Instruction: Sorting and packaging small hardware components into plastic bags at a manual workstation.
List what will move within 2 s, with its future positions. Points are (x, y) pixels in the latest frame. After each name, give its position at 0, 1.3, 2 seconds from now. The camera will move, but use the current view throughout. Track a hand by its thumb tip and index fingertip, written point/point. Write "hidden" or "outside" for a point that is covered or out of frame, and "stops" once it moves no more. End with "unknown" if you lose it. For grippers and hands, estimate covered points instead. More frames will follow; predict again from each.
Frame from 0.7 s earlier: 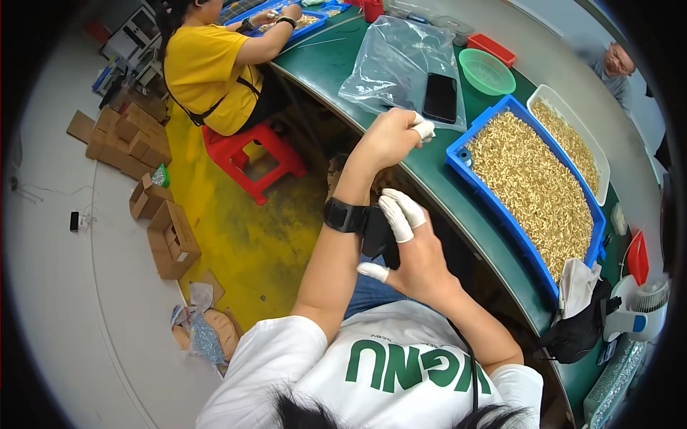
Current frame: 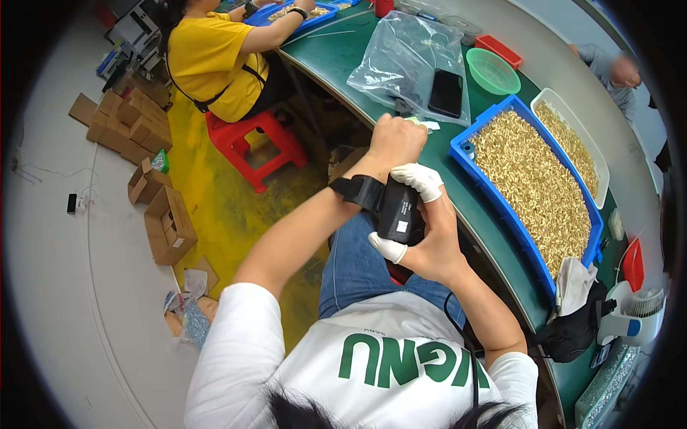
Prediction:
black wrist-strap device: (395, 209) (599, 286) (611, 299)
left hand: (419, 139)/(412, 140) (418, 306)/(453, 298) (333, 394)/(359, 400)
right hand: (381, 235)/(397, 175) (591, 283)/(618, 274) (608, 324)/(623, 311)

